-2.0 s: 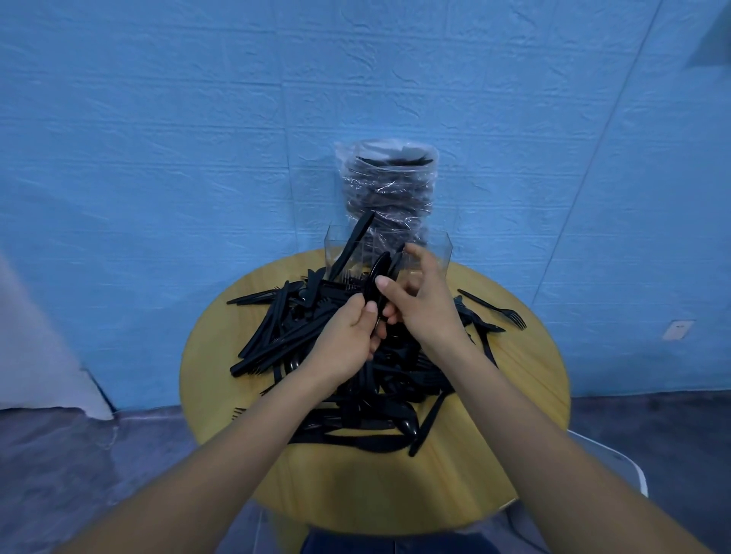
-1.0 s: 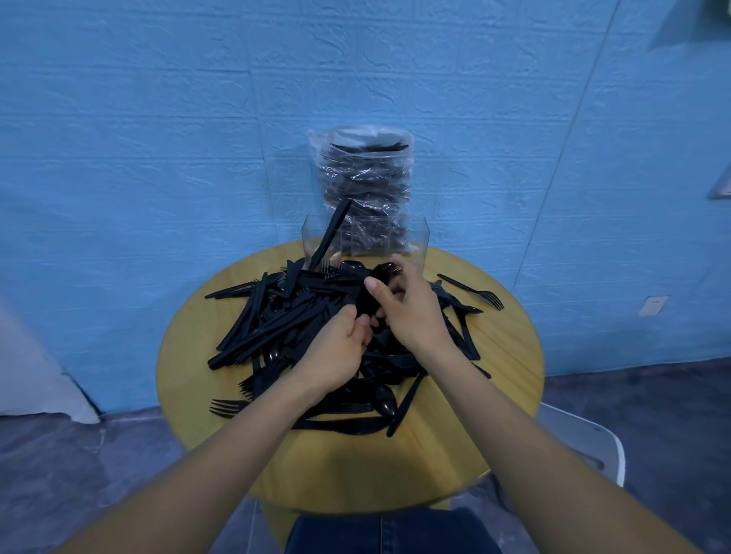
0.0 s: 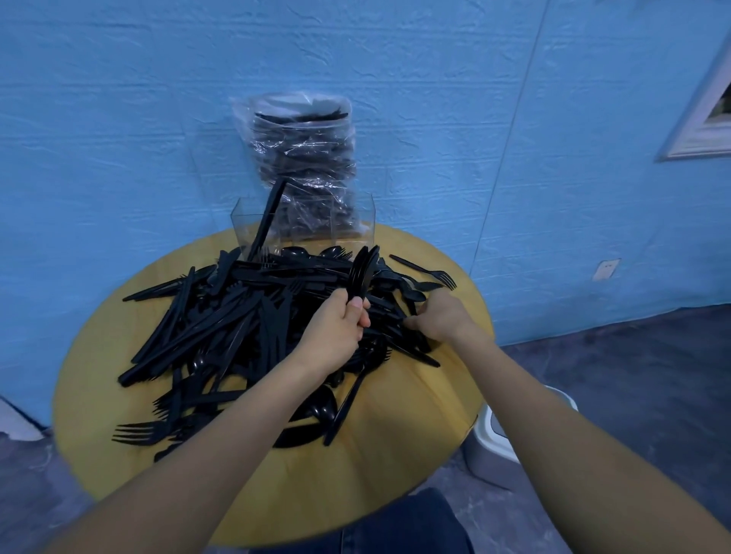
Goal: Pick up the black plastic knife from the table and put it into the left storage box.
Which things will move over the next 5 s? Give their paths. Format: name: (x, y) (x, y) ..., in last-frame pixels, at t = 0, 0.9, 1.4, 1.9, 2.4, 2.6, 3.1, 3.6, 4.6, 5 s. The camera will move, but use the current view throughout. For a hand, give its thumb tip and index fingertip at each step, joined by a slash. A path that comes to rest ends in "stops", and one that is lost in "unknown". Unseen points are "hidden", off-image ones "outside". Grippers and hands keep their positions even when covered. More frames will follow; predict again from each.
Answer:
bundle of black plastic knives: (355, 288) (333, 285) (301, 277) (258, 264) (252, 255) (257, 256) (261, 261) (283, 257) (267, 266) (276, 282)
few black plastic knives: hidden (408, 297) (371, 267) (303, 254) (283, 262) (280, 264) (314, 255) (299, 263) hidden hidden
left hand: (356, 293)/(367, 307) (333, 289)/(347, 302) (302, 281)/(318, 292) (258, 263)/(276, 268) (261, 249)/(277, 257) (271, 252)/(280, 260) (269, 259)/(279, 270) (291, 262)/(303, 268) (269, 267)/(278, 273) (276, 290)/(284, 298)
right hand: (403, 320)/(421, 321) (416, 306)/(417, 311) (370, 272)/(368, 270) (312, 267)/(303, 281) (292, 281)/(291, 290) (289, 281)/(296, 293) (315, 267)/(310, 280) (302, 274)/(293, 279) (274, 287)/(277, 297) (243, 238)/(288, 224)

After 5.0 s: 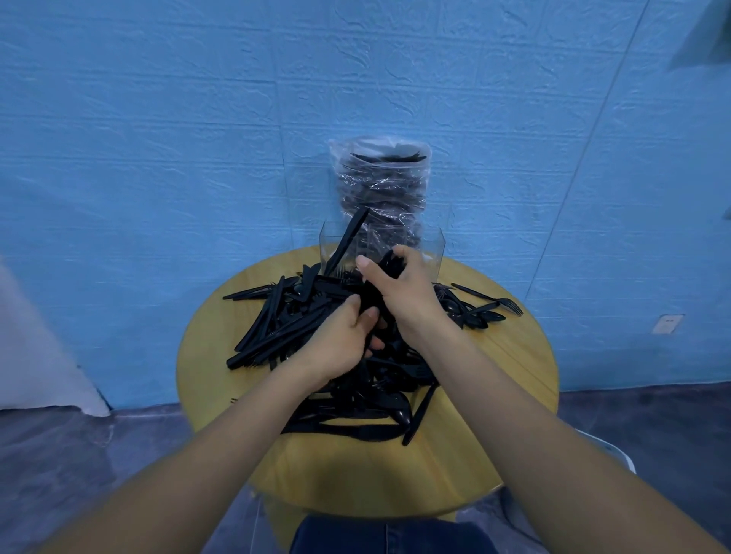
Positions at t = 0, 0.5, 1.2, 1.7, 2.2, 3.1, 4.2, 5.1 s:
bundle of black plastic knives: (372, 295) (373, 320) (296, 313) (259, 314) (268, 303) (352, 286) (356, 295) (356, 300)
black plastic knife: hidden hidden hidden hidden (311, 315) (374, 301) (369, 325) (369, 320)
left hand: (373, 301)/(377, 309) (375, 326)/(383, 344) (294, 317)/(302, 341) (258, 310)/(268, 327) (267, 301)/(279, 317) (351, 290)/(343, 300) (358, 300)/(349, 314) (363, 312)/(357, 326)
right hand: (355, 255)/(383, 247) (378, 277)/(381, 261) (343, 283)/(338, 279) (313, 327)/(299, 300) (333, 311)/(331, 306) (376, 302)/(373, 289) (374, 295)/(378, 298) (387, 264)/(377, 281)

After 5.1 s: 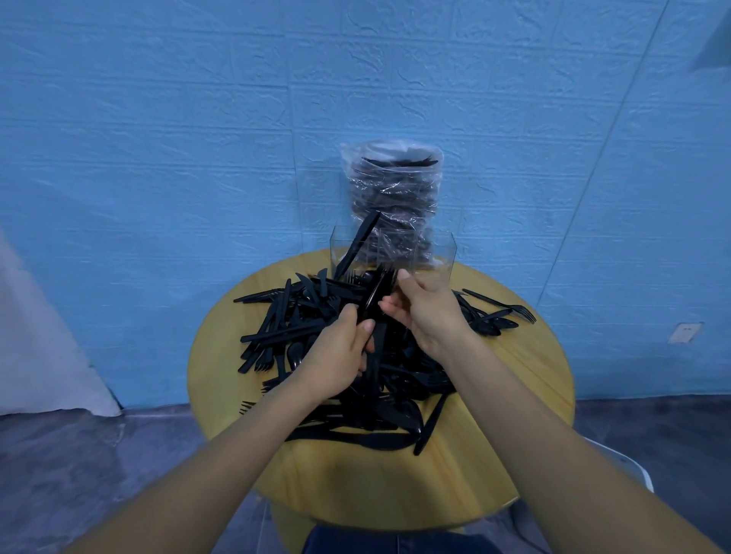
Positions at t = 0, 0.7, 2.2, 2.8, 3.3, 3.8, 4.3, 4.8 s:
bundle of black plastic knives: (368, 306) (377, 325) (366, 225) (367, 224) (364, 229) (359, 240) stops
left hand: (374, 318)/(368, 332) (399, 345)/(394, 340) (342, 234)/(338, 221) (363, 226)/(362, 223) (346, 234)/(337, 222) (348, 237)/(339, 233) (348, 241)/(339, 232) (332, 292)/(331, 280)
right hand: (399, 270)/(389, 287) (372, 267)/(368, 278) (384, 194)/(386, 199) (364, 180)/(378, 198) (372, 197)/(376, 206) (356, 207)/(378, 206) (372, 227)/(379, 227) (376, 290)/(379, 288)

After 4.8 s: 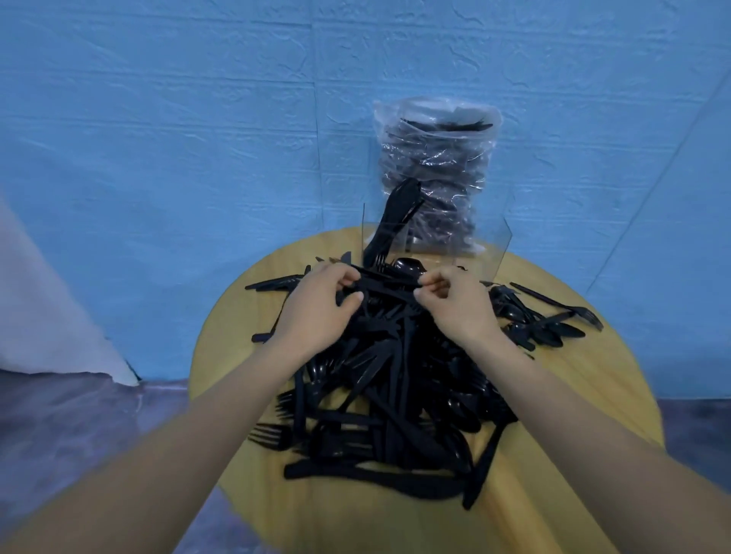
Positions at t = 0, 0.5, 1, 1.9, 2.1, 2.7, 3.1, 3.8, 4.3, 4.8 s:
bunch of black plastic knives: hidden hidden (429, 348) (480, 296) (467, 290) (484, 321) (464, 330) (462, 282) (452, 296) (447, 307)
black plastic knife: hidden hidden hidden hidden hidden hidden (348, 307) (405, 248) (434, 277) hidden
left hand: (361, 288)/(359, 272) (381, 382)/(369, 344) (387, 361)/(368, 328) (367, 245)/(369, 249) (366, 223)/(370, 219) (395, 287)/(401, 271) (367, 326)/(367, 310) (422, 229)/(411, 229) (446, 260)/(451, 261) (432, 301)/(445, 256)
right hand: (415, 288)/(418, 285) (385, 365)/(415, 336) (417, 335)/(419, 326) (484, 281)/(484, 274) (468, 273)/(467, 263) (484, 298)/(479, 295) (466, 305)/(464, 298) (458, 254)/(458, 253) (448, 277)/(434, 268) (459, 283)/(454, 290)

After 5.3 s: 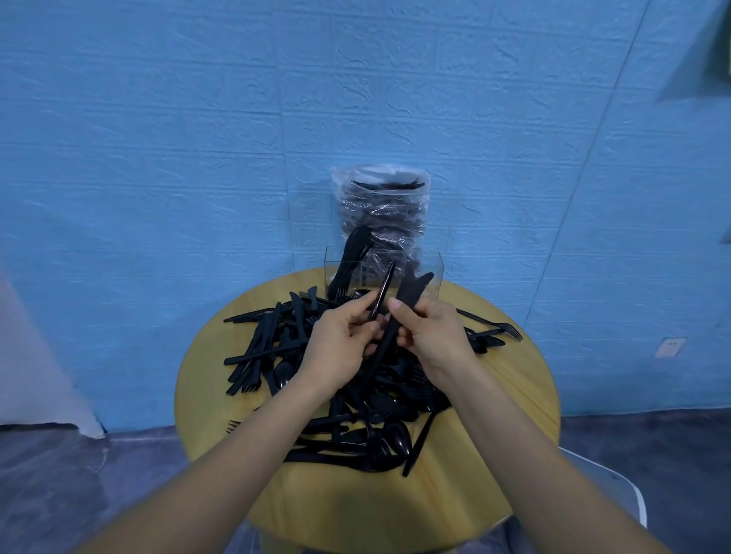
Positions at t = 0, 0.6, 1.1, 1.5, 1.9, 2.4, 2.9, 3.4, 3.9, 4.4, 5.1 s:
bunch of black plastic knives: (383, 326) (381, 327) (375, 325) (381, 327) (382, 332) (377, 324) (339, 345) (256, 337) (255, 334) (265, 328) (266, 327)
left hand: (375, 323)/(381, 284) (384, 329)/(385, 289) (382, 333)/(386, 296) (387, 330)/(396, 298) (388, 329)/(394, 301) (369, 337)/(377, 298) (333, 346)/(337, 363) (249, 339)/(260, 348) (248, 332)/(257, 340) (259, 327)/(268, 336) (260, 327)/(269, 334)
right hand: (389, 300)/(381, 310) (402, 296)/(403, 311) (404, 298)/(390, 312) (409, 302)/(393, 310) (398, 311)/(393, 305) (382, 296)/(382, 313) (349, 321)/(345, 338) (314, 338)/(315, 325) (280, 336)/(286, 314) (311, 326)/(313, 324) (313, 327)/(324, 326)

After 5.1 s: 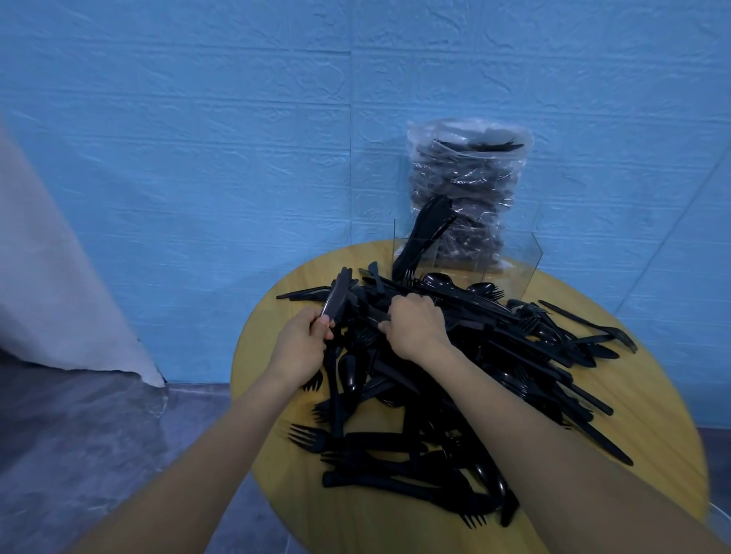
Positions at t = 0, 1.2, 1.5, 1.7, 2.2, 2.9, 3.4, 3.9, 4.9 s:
bunch of black plastic knives: (329, 313) (408, 276) (420, 278) (423, 283) (420, 286) (378, 278) (401, 286) (428, 316) (345, 323)
black plastic knife: hidden (443, 277) (435, 280) (437, 287) (429, 287) hidden hidden hidden hidden
black plastic knife: hidden (465, 276) (448, 306) (445, 314) (447, 321) (457, 297) (460, 304) (445, 313) hidden
left hand: (322, 312)/(332, 321) (404, 270)/(418, 279) (419, 263)/(432, 269) (426, 274)/(434, 274) (425, 284)/(430, 282) (378, 283)/(383, 268) (398, 295)/(404, 274) (431, 327)/(442, 306) (339, 331)/(354, 346)
right hand: (381, 316)/(393, 315) (463, 314)/(456, 324) (440, 325)/(438, 337) (432, 333)/(446, 353) (436, 329)/(452, 349) (497, 296)/(502, 290) (480, 284)/(481, 284) (450, 270)/(468, 282) (364, 276)/(358, 300)

